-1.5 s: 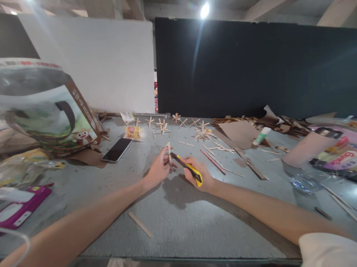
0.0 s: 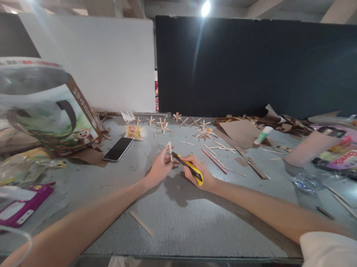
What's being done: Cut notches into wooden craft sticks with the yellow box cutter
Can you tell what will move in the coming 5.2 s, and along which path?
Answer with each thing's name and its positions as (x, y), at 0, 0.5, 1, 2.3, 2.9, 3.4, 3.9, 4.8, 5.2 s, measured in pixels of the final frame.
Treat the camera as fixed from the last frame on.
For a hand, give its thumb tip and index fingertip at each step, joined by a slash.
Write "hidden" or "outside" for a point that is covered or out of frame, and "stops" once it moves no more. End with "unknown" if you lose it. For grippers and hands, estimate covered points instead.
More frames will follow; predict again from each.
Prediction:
yellow box cutter: (190, 168) (186, 169) (190, 164) (185, 167) (185, 163) (183, 162) (183, 165) (182, 165) (182, 160)
left hand: (177, 163)/(175, 150) (174, 162)/(171, 146) (175, 165)/(175, 149) (176, 160)/(175, 155) (178, 159)/(174, 153) (177, 158)/(172, 153) stops
right hand: (183, 168)/(180, 162) (179, 173)/(173, 165) (186, 167)/(179, 165) (183, 169)/(177, 159) (184, 164)/(176, 158) (181, 165)/(172, 157) (181, 167)/(174, 159) (182, 167)/(174, 159) (180, 162)/(172, 159)

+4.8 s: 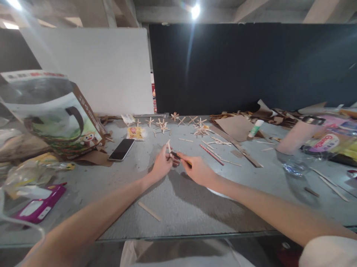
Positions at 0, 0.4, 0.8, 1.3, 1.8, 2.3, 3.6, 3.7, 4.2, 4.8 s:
right hand: (182, 160)/(175, 154) (180, 156)/(173, 155) (179, 157)/(172, 155) (179, 156)/(172, 155) (177, 155)/(171, 157) (177, 156)/(171, 157) (178, 156)/(171, 155) (179, 159)/(172, 153) (181, 155)/(174, 153) (185, 163)/(178, 155)

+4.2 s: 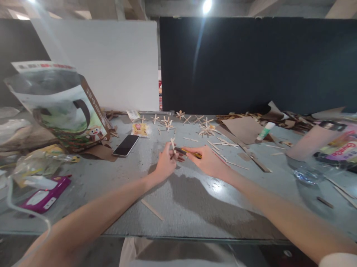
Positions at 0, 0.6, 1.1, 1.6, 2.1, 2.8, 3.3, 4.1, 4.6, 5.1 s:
yellow box cutter: (191, 154) (193, 161) (192, 158) (191, 159) (186, 161) (198, 149) (196, 151) (203, 146) (201, 160) (200, 163)
wooden craft stick: (173, 147) (175, 146) (176, 146) (176, 146) (164, 140) (184, 161) (181, 154) (189, 167) stops
left hand: (182, 152)/(177, 147) (184, 152)/(178, 146) (185, 152)/(178, 145) (181, 153)/(178, 148) (166, 146)/(167, 147) (193, 162)/(186, 166) (192, 157)/(189, 158) (183, 163)/(180, 164) (183, 164)/(181, 160) (182, 164)/(181, 161)
right hand: (186, 154)/(179, 151) (190, 162)/(183, 154) (191, 158)/(185, 151) (187, 159)/(182, 153) (185, 162)/(180, 155) (191, 152)/(193, 156) (189, 153)/(192, 163) (200, 148)/(199, 149) (199, 161)/(197, 164) (198, 163)/(196, 165)

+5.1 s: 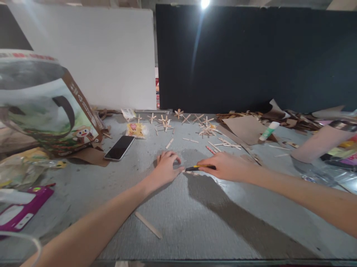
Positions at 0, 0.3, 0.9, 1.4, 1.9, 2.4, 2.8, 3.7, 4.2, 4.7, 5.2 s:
yellow box cutter: (202, 168) (202, 167) (202, 168) (196, 166) (191, 167) (190, 167) (189, 152) (188, 163) (187, 166) (184, 163) (182, 160)
wooden craft stick: (190, 173) (190, 173) (190, 173) (190, 174) (192, 172) (190, 172) (180, 155) (173, 152) stops
left hand: (182, 169)/(180, 165) (182, 169)/(180, 165) (181, 168)/(180, 165) (182, 168)/(180, 165) (182, 167)/(179, 165) (181, 168)/(179, 165) (160, 147)/(164, 146) (183, 160)/(179, 152) (180, 163)/(179, 157) stops
right hand: (199, 169)/(197, 170) (199, 169)/(197, 171) (200, 169)/(197, 171) (198, 165)/(202, 169) (197, 166)/(201, 169) (197, 166)/(199, 168) (192, 153)/(193, 155) (191, 168)/(183, 161) (186, 169)/(183, 165) (183, 167)/(181, 164) (186, 166)/(183, 164)

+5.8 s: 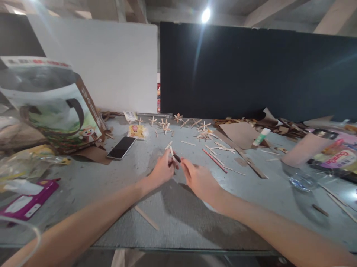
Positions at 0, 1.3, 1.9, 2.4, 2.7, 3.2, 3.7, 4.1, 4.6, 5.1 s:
yellow box cutter: (179, 160) (182, 158) (178, 156) (180, 156) (179, 162) (178, 162) (179, 159) (180, 157) (186, 168) (188, 166)
left hand: (176, 163)/(177, 156) (177, 163)/(175, 157) (176, 162)/(173, 156) (176, 162)/(173, 156) (175, 165)/(174, 158) (174, 164)/(173, 157) (176, 164)/(175, 158) (176, 164)/(176, 157) (178, 160)/(177, 152) (176, 156)/(175, 148)
right hand: (182, 166)/(180, 165) (181, 158)/(181, 164) (179, 156)/(180, 163) (177, 157)/(178, 162) (178, 165)/(176, 162) (176, 164)/(175, 159) (179, 161)/(178, 162) (181, 159)/(179, 163) (184, 170)/(178, 163) (186, 169)/(179, 161)

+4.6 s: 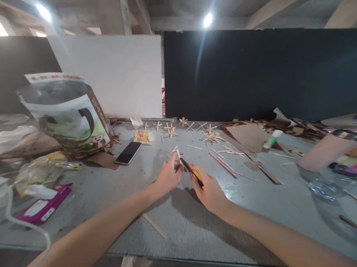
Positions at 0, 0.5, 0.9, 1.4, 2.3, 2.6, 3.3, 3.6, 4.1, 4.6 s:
yellow box cutter: (193, 173) (195, 171) (194, 168) (193, 171) (208, 163) (209, 161) (211, 167) (214, 167) (215, 165) (207, 166)
wooden craft stick: (179, 156) (177, 154) (179, 151) (174, 151) (191, 159) (191, 159) (190, 163) (192, 167) (190, 184) (191, 186)
left hand: (184, 165)/(184, 156) (182, 161)/(181, 153) (178, 159)/(181, 150) (178, 155)/(176, 151) (200, 166)/(190, 165) (199, 166)/(189, 165) (188, 163)/(187, 169) (188, 165)/(186, 168) (188, 174)/(187, 176) (192, 175)/(189, 177)
right hand: (191, 175)/(185, 167) (193, 174)/(186, 166) (193, 171)/(188, 165) (193, 171)/(189, 171) (209, 167)/(202, 162) (209, 165)/(203, 163) (216, 164)/(206, 159) (208, 164)/(210, 157) (204, 166)/(203, 166) (201, 169)/(206, 166)

